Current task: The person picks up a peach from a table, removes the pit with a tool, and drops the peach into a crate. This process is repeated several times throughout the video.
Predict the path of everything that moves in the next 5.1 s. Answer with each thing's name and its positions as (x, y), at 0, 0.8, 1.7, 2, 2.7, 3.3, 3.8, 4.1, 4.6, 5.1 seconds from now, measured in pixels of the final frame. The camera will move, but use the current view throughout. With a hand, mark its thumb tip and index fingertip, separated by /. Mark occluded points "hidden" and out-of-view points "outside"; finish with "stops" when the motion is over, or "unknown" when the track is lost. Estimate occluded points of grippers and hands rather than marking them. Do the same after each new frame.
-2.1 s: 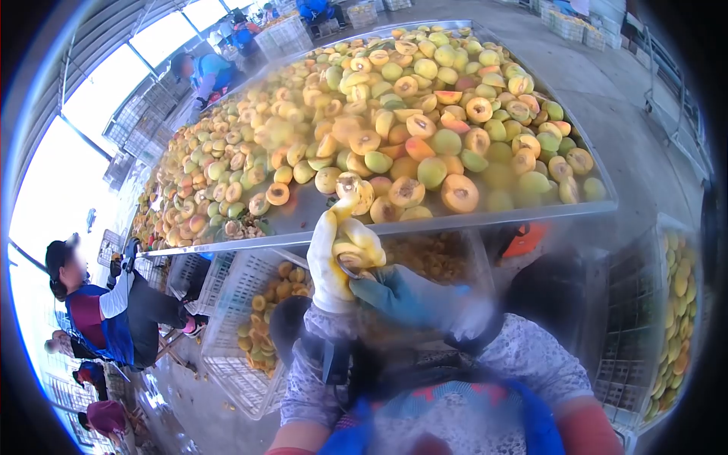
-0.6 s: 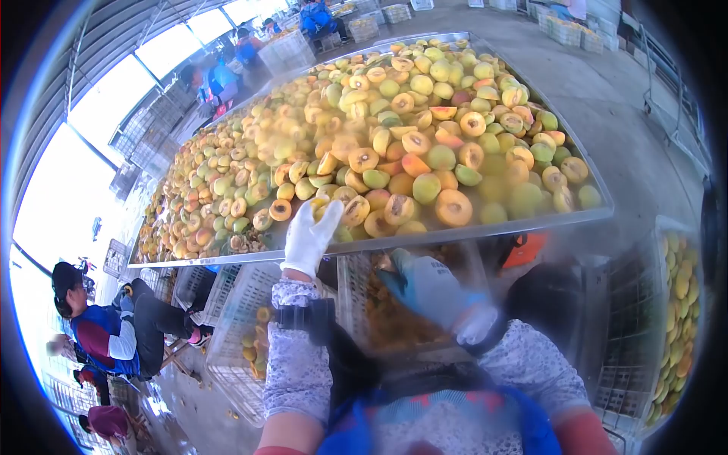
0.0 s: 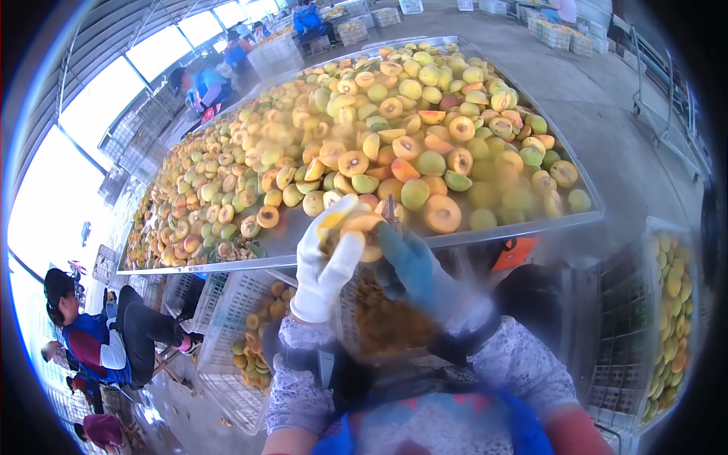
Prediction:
metal pitting tool: (390, 212) (358, 267) (360, 289) (365, 293) (359, 293) (361, 296) (372, 278) (379, 266) (391, 245) (368, 259)
orange peach half: (359, 232) (349, 252) (358, 270) (364, 277) (360, 285) (366, 286) hidden hidden hidden hidden
pale yellow peach half: (334, 199) (334, 199) (334, 199) (334, 199) (334, 199) (334, 199) (334, 199) (334, 199) (338, 209) (348, 249)
left hand: (355, 235)/(354, 201) (323, 240)/(343, 221) (342, 246)/(369, 262) (356, 251)/(375, 270) (337, 251)/(368, 267) (345, 247)/(364, 268) (199, 272)/(210, 265) (287, 223)/(268, 210) (347, 204)/(341, 194) (348, 249)/(342, 225)
right hand: (378, 226)/(368, 245) (362, 283)/(366, 269) (354, 299)/(352, 312) (357, 306)/(361, 322) (367, 313)/(367, 338) (361, 313)/(364, 336) (398, 287)/(410, 286) (391, 298)/(399, 289) (384, 262)/(391, 254) (364, 272)/(374, 266)

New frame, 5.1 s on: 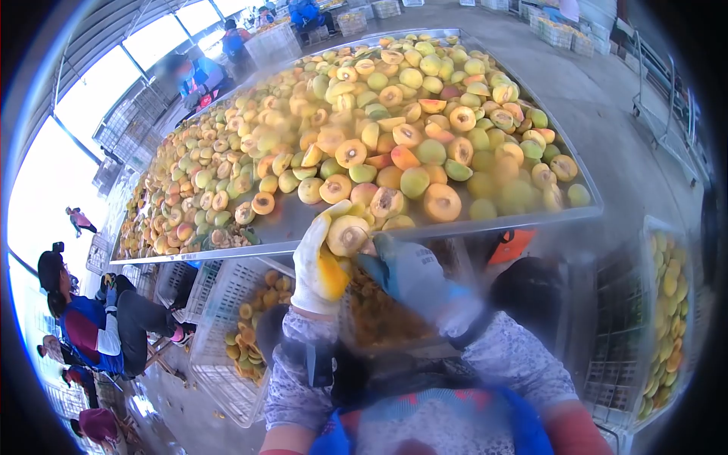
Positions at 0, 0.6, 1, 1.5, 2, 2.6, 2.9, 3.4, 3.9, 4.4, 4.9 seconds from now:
metal pitting tool: (366, 247) (362, 267) (360, 271) (357, 283) (351, 288) (354, 284) (374, 298) (381, 283) (374, 292) (373, 293) (357, 295)
pale yellow peach half: (347, 235) (360, 250) (352, 257) (355, 268) (353, 277) (362, 280) (397, 290) (397, 268) (380, 276) (373, 280) (368, 288)
left hand: (347, 235)/(341, 211) (331, 222)/(357, 225) (324, 221)/(360, 228) (324, 229)/(363, 240) (325, 233)/(353, 252) (328, 234)/(354, 256) (367, 257)/(388, 266) (352, 236)/(375, 245) (338, 234)/(365, 250) (334, 237)/(362, 252) (330, 240)/(352, 265)
right hand: (363, 259)/(372, 254) (355, 272)/(352, 270) (353, 276)/(353, 285) (349, 288)/(346, 303) (349, 300)/(346, 322) (357, 310)/(356, 336) (362, 310)/(368, 318) (384, 298)/(386, 307) (374, 310)/(370, 304) (368, 304)/(370, 325) (363, 312)/(362, 328)

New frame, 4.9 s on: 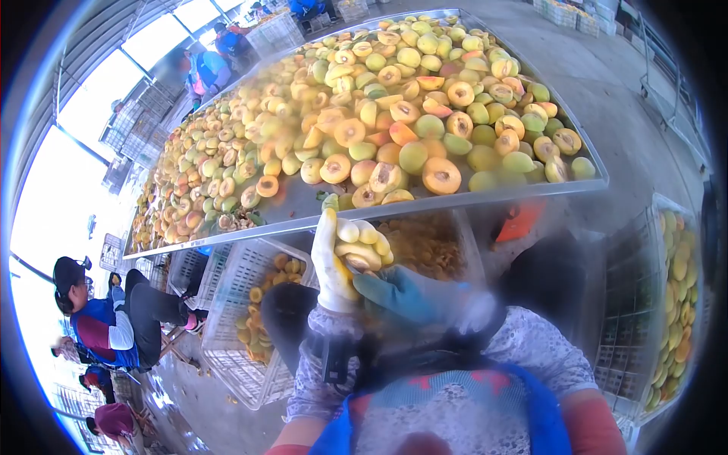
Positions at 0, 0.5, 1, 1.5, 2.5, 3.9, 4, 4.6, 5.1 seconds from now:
metal pitting tool: (355, 268) (397, 241) (420, 189) (364, 209) (352, 249) (354, 242) (354, 244) (360, 247) (372, 239)
orange peach half: (336, 168) (336, 168) (339, 160) (341, 206) (341, 234) (340, 229) (343, 230) (346, 235) (356, 224)
left hand: (324, 213)/(346, 237) (201, 246)/(201, 241) (348, 165)/(335, 144) (336, 206)/(320, 178) (313, 203)/(332, 205) (307, 205)/(338, 198) (313, 210)/(340, 200) (313, 207)/(344, 204) (330, 208)/(348, 188)
right hand: (359, 285)/(361, 302) (393, 253)/(404, 249) (418, 206)/(427, 203) (365, 229)/(375, 219) (347, 256)/(353, 244) (350, 254)/(358, 250) (351, 252)/(360, 252) (357, 254)/(367, 258) (363, 250)/(364, 260)

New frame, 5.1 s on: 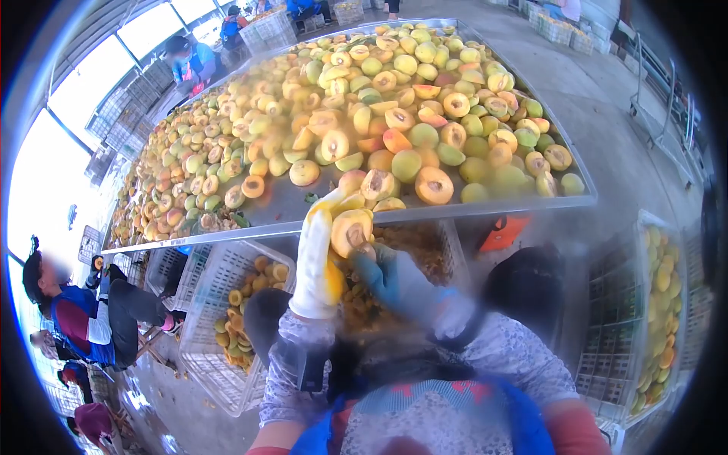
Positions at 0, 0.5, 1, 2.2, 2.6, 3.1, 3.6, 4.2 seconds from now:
metal pitting tool: (364, 247) (363, 256) hidden hidden (399, 214) (361, 226) (351, 246) (344, 255)
orange peach half: (351, 232) (352, 238) (352, 255) hidden hidden hidden hidden hidden
pink-skinned peach half: (353, 182) (353, 182) (353, 182) (349, 174) (324, 171) (342, 215) (340, 226) (348, 239)
left hand: (327, 214)/(343, 194) (316, 210)/(352, 206) (324, 216)/(368, 233) (358, 170)/(340, 166) (309, 152)/(320, 146) (317, 185)/(345, 177) (303, 197)/(344, 192) (324, 198)/(361, 220)
right hand: (355, 258)/(355, 268) (356, 264)/(351, 274) (354, 272)/(374, 310) (395, 243)/(404, 242) (393, 226)/(402, 223) (356, 241)/(362, 231) (346, 254)/(339, 253) (352, 281)/(358, 306)

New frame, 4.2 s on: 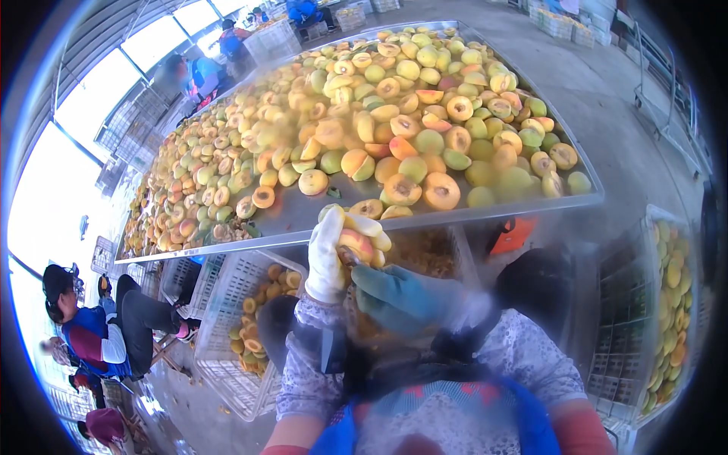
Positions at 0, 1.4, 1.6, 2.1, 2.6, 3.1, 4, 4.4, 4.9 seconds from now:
metal pitting tool: (351, 263) (382, 241) (372, 228) (365, 238) (366, 247) (367, 251) (364, 259) (360, 269) (366, 272)
yellow-orange peach half: (313, 182) (301, 175) (323, 200) (357, 223) (355, 230) (354, 239) (351, 244) (352, 253) (358, 256)
left hand: (330, 209)/(367, 229) (319, 169)/(307, 168) (293, 177)/(325, 173) (332, 193)/(360, 198) (330, 210)/(354, 191) (319, 214)/(348, 202) (318, 213)/(346, 203) (323, 220)/(355, 224) (325, 227)/(356, 227)
right hand: (360, 288)/(366, 313) (380, 252)/(389, 249) (367, 242)/(376, 238) (364, 257)/(369, 249) (366, 256)/(363, 255) (362, 262)/(368, 255) (359, 266)/(352, 264) (360, 277)/(359, 280) (360, 285)/(365, 278)

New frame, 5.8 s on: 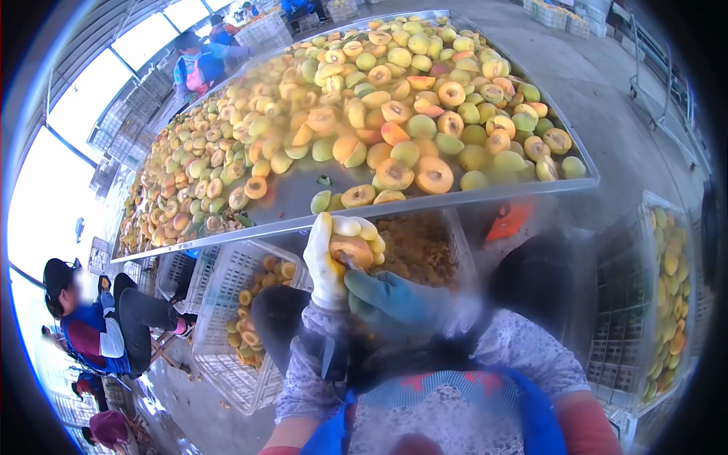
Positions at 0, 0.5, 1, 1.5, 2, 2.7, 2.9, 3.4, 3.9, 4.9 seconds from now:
metal pitting tool: (347, 262) (342, 280) (376, 251) (408, 223) (382, 196) (357, 227) (358, 230) (356, 241) (349, 253) (358, 260)
yellow-orange peach half: (350, 251) (335, 257) hidden hidden hidden hidden hidden hidden hidden hidden
yellow peach half: (358, 196) (358, 196) (358, 196) (361, 190) (358, 197) (340, 215) (344, 219) (340, 229) (341, 238) (349, 241)
left hand: (319, 218)/(353, 219) (299, 224)/(329, 228) (181, 248)/(187, 241) (370, 192)/(358, 186) (340, 186)/(351, 171) (311, 202)/(328, 187) (308, 201)/(326, 184) (314, 199)/(336, 183) (316, 202)/(335, 187) (327, 200)/(353, 199)
right hand: (351, 280)/(354, 314) (339, 297)/(341, 304) (401, 250)/(413, 251) (409, 232)/(418, 234) (375, 216)/(372, 227) (355, 237)/(362, 227) (355, 240)/(361, 235) (350, 251)/(356, 239) (340, 266)/(340, 259) (349, 263)/(357, 276)

